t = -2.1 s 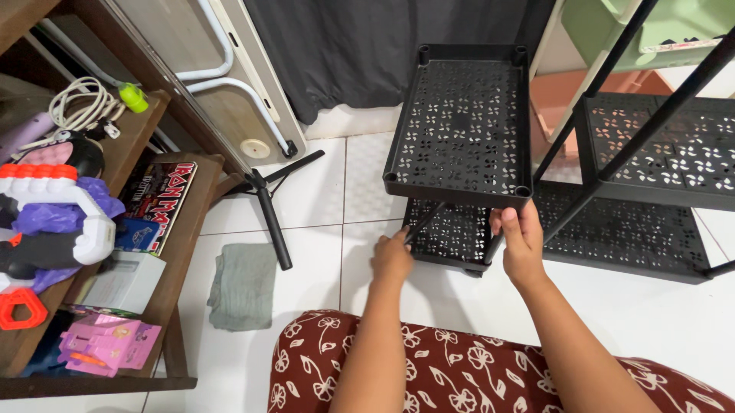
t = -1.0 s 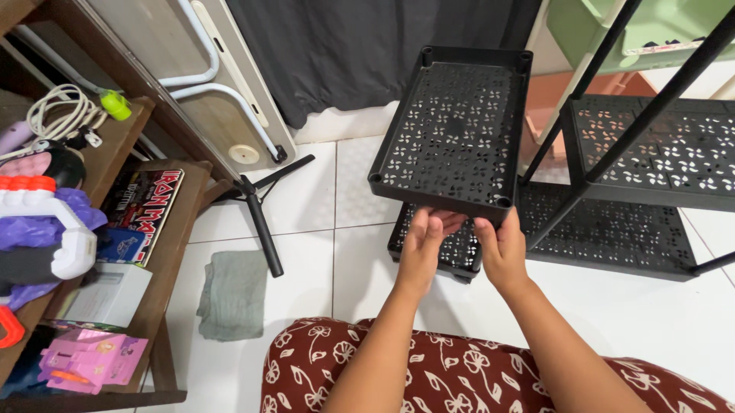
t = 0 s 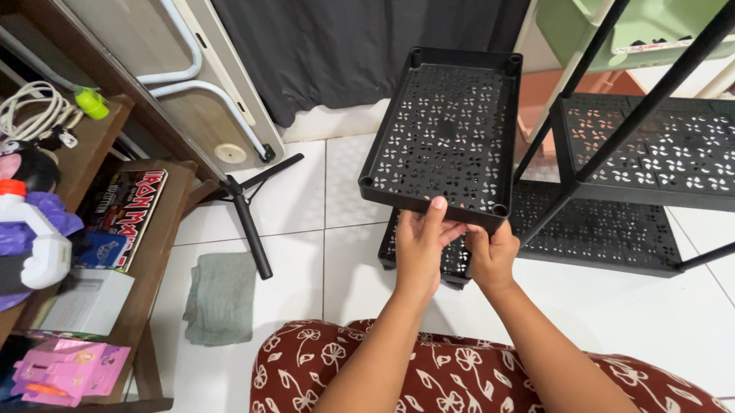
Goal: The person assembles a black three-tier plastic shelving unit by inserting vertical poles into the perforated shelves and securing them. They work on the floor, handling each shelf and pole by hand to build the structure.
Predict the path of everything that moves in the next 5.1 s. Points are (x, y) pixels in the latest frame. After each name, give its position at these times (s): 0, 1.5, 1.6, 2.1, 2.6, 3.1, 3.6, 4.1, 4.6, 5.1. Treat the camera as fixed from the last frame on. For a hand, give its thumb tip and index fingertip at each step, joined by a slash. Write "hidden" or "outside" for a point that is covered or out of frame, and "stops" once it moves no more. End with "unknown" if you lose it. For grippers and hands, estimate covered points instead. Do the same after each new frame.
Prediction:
black two-tier perforated shelf unit: (443, 161) (398, 163) (398, 162) (406, 176) (413, 177) stops
short black pole: (474, 251) (474, 251) (474, 251) (474, 251) (327, 241) (318, 232) (309, 224) (318, 229) (316, 221) (319, 222)
left hand: (438, 200)/(441, 193) (323, 214)/(327, 203) (315, 209)/(320, 199) (297, 210)/(313, 203) (314, 205)/(322, 197) (302, 197)/(317, 212) (309, 200)/(313, 205) (322, 223)/(320, 215) (329, 211)/(311, 214) (328, 223)/(319, 216)
right hand: (475, 221)/(474, 222) (494, 201)/(502, 181) (509, 196)/(518, 175) (511, 185)/(494, 178) (508, 194)/(508, 182) (504, 198)/(505, 189) (500, 198)/(503, 190) stops

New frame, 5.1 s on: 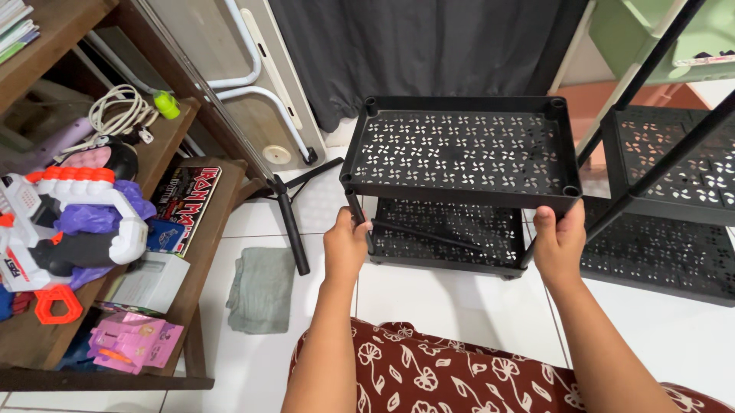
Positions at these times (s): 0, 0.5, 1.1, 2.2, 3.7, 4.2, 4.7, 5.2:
black two-tier perforated shelf unit: (456, 184) (455, 183) (457, 183) (456, 182) (454, 184) (448, 188) (445, 189) (441, 184)
short black pole: (359, 223) (357, 224) (356, 220) (431, 226) hidden hidden hidden hidden
left hand: (367, 224)/(360, 216) (368, 240)/(365, 223) (378, 224)/(366, 223) (416, 243)/(414, 214) (481, 208)/(473, 184) (479, 215)/(467, 204) (479, 213)/(468, 204) (461, 206)/(458, 195)
right hand: (542, 206)/(549, 198) (548, 206)/(548, 199) (547, 206)/(547, 199) (548, 209)/(548, 200) (547, 219)/(549, 216) (543, 218)/(543, 213) (538, 218)/(539, 218) (525, 226)/(519, 224)

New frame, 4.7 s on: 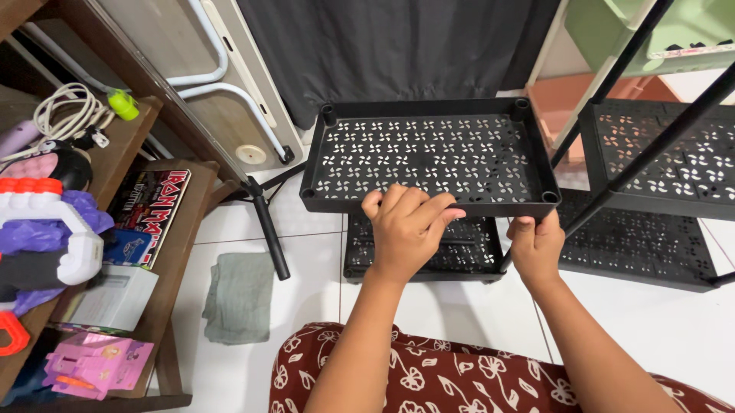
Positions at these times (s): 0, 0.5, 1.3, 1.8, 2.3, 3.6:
black two-tier perforated shelf unit: (427, 186) (423, 181) (416, 172) (444, 166) (450, 167) (453, 165)
left hand: (463, 212)/(451, 202) (444, 205)/(440, 193) (462, 238)/(437, 209) (425, 225)/(404, 185) (408, 207)/(387, 172) (409, 213)/(393, 185)
right hand: (522, 214)/(522, 213) (509, 222)/(503, 220) (464, 248)/(463, 240) (527, 205)/(519, 198) (512, 215)/(505, 212) (520, 200)/(521, 181)

